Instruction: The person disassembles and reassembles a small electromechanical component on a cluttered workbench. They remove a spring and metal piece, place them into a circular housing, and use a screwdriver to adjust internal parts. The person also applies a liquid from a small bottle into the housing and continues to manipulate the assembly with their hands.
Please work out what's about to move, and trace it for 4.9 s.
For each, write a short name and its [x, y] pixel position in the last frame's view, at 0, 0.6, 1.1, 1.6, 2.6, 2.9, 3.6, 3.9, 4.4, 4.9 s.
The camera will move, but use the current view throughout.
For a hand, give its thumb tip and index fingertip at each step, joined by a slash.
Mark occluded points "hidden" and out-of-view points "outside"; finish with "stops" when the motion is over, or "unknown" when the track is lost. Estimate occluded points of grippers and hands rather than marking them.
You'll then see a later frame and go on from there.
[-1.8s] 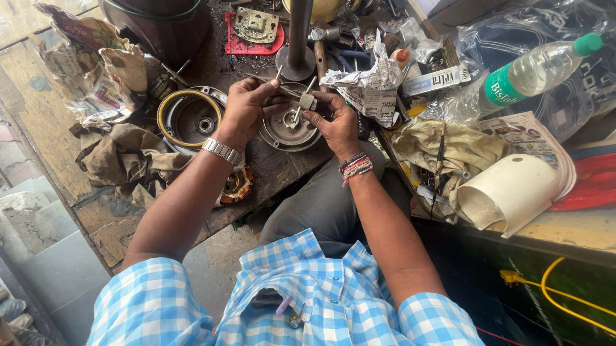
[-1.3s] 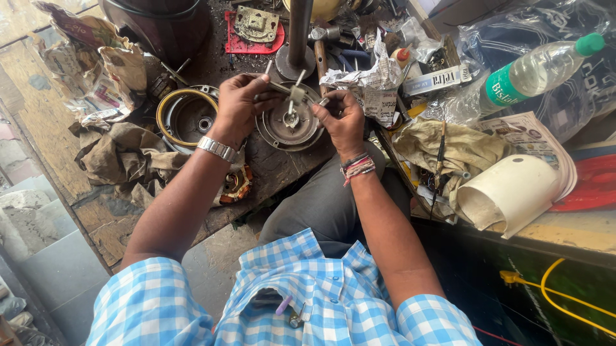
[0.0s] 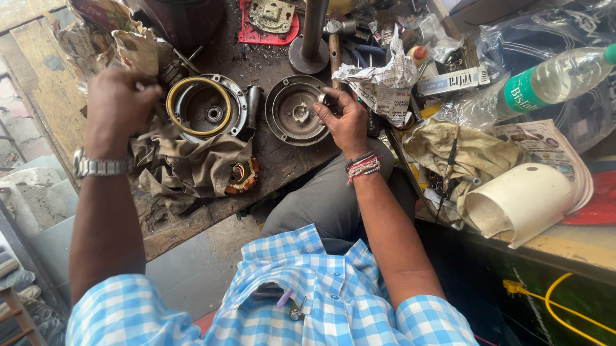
small ball bearing: [325, 99] [330, 100] [328, 103] [335, 103] [335, 105] [335, 106] [321, 104] [311, 110] [302, 113] [308, 108]
small pale packing scrap: [300, 112] [300, 112] hidden hidden [315, 96] hidden hidden hidden hidden hidden
left hand: [155, 88]/[155, 83] [249, 113]/[256, 103] [303, 101]/[306, 99] [297, 89]/[298, 92] [308, 95]/[307, 99] [292, 89]/[288, 89] [293, 111]/[277, 101] stops
right hand: [316, 105]/[323, 90] [321, 107]/[328, 90] [318, 109]/[324, 90] [330, 102]/[333, 87] [321, 101]/[320, 103] [324, 100]/[328, 82] [316, 109]/[318, 98] [307, 115]/[311, 107] [302, 122]/[305, 113] [307, 117]/[304, 90]

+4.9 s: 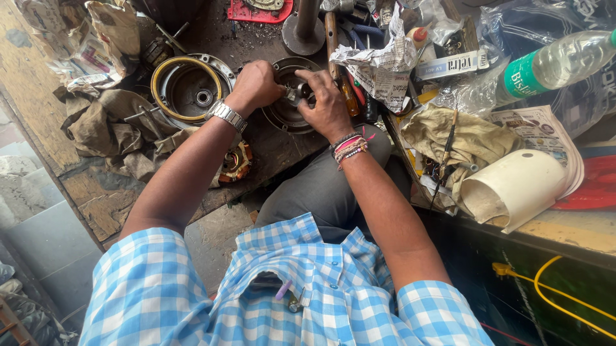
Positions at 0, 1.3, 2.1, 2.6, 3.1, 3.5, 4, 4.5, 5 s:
left hand: [287, 91]/[271, 82] [286, 91]/[274, 84] [286, 91]/[273, 85] [286, 91]/[276, 86] [284, 92]/[279, 84] [284, 91]/[276, 84] [286, 91]/[276, 76] [288, 97]/[275, 72] outside
right hand: [303, 100]/[300, 72] [295, 107]/[291, 83] [295, 98]/[296, 87] [296, 95]/[305, 87] [294, 109]/[300, 92] [292, 108]/[299, 95] [306, 99]/[302, 84] [306, 94]/[301, 93] [310, 97]/[308, 79]

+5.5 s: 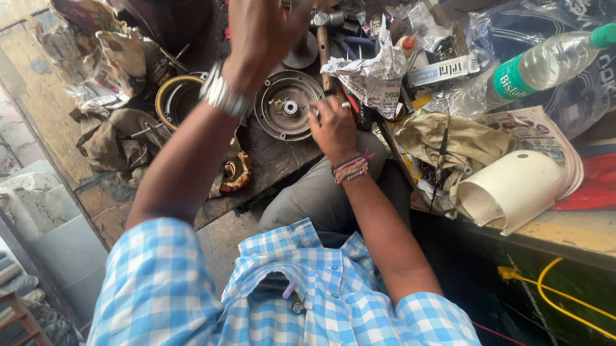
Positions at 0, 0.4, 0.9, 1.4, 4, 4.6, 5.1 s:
round metal motor end cover: [290, 106] [290, 105] [294, 95] [260, 72] hidden hidden [290, 0]
small ball bearing: [290, 107] [290, 107] [294, 97] [259, 74] hidden hidden outside
wooden-handled hammer: [323, 45] [323, 45] [323, 45] [323, 45] hidden outside [363, 40]
small pale packing scrap: [275, 103] [275, 103] [258, 84] [239, 64] hidden hidden hidden
left hand: [293, 11]/[288, 8] [274, 149]/[281, 136] [266, 134]/[269, 120] [223, 64]/[229, 74] unknown
right hand: [310, 116]/[312, 105] [315, 111]/[328, 101] [320, 98]/[321, 91] [312, 80]/[317, 70] outside/[399, 7] outside [445, 23]/outside

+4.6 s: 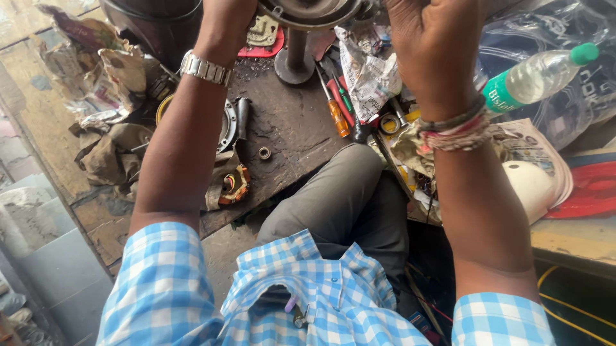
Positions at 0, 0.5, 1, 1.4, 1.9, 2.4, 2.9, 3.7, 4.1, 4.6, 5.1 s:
round metal motor end cover: hidden [288, 22] [289, 120] [293, 123] [294, 122] [294, 122] [292, 120] [294, 118] [290, 116] [286, 121] [290, 122]
small ball bearing: hidden [284, 11] [288, 124] [294, 126] [294, 126] [293, 124] [290, 123] hidden hidden [287, 124] [287, 124]
wooden-handled hammer: [371, 8] [357, 58] [350, 84] [354, 98] stops
right hand: outside/[396, 11] [435, 47]/[456, 4] [364, 111]/[361, 97] [302, 140]/[301, 132] [303, 145]/[305, 139] [302, 141]/[296, 126] [296, 143]/[292, 130] [289, 140]/[288, 127] [288, 127]/[284, 116] [296, 136]/[295, 129] [304, 131]/[305, 120]

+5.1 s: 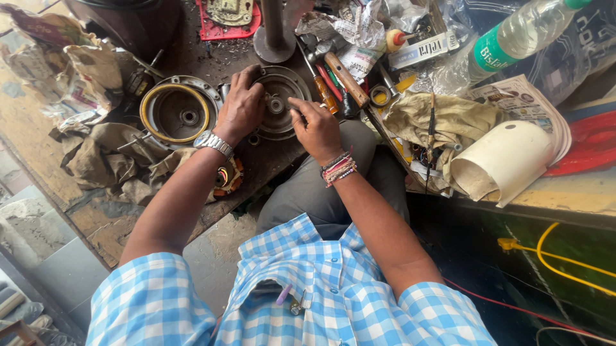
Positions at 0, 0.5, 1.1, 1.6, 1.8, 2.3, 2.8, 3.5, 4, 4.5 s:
wooden-handled hammer: [341, 71] [341, 71] [341, 71] [341, 71] [341, 71] [341, 71] [324, 57] [335, 44] [351, 52] [356, 46]
crumpled newspaper piece: [360, 43] [360, 43] [360, 43] [360, 43] [360, 43] [360, 43] [360, 43] [365, 19] stops
right hand: [292, 111]/[291, 99] [292, 135]/[297, 127] [291, 139]/[293, 129] [293, 132]/[295, 129] [292, 129]/[294, 128] [293, 145]/[303, 133] [325, 59]/[336, 47] [352, 49]/[345, 40] [370, 33]/[370, 26] [376, 73]/[386, 51]

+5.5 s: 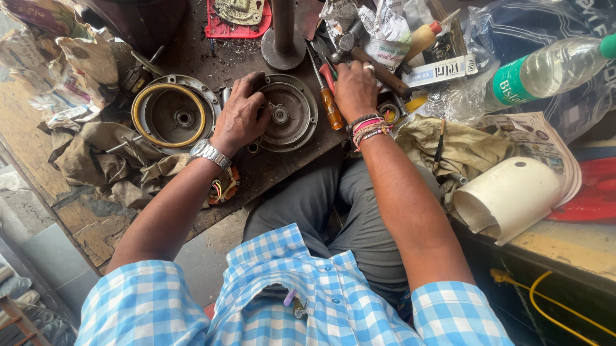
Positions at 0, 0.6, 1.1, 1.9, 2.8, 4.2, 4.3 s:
crumpled newspaper piece: [385, 37] [392, 26] [369, 39] stops
right hand: [339, 79]/[342, 73] [344, 68]/[354, 61] [352, 64]/[360, 50] [392, 62]/[388, 55] [309, 111]/[317, 79] [284, 122]/[282, 116] [282, 125]/[284, 123]

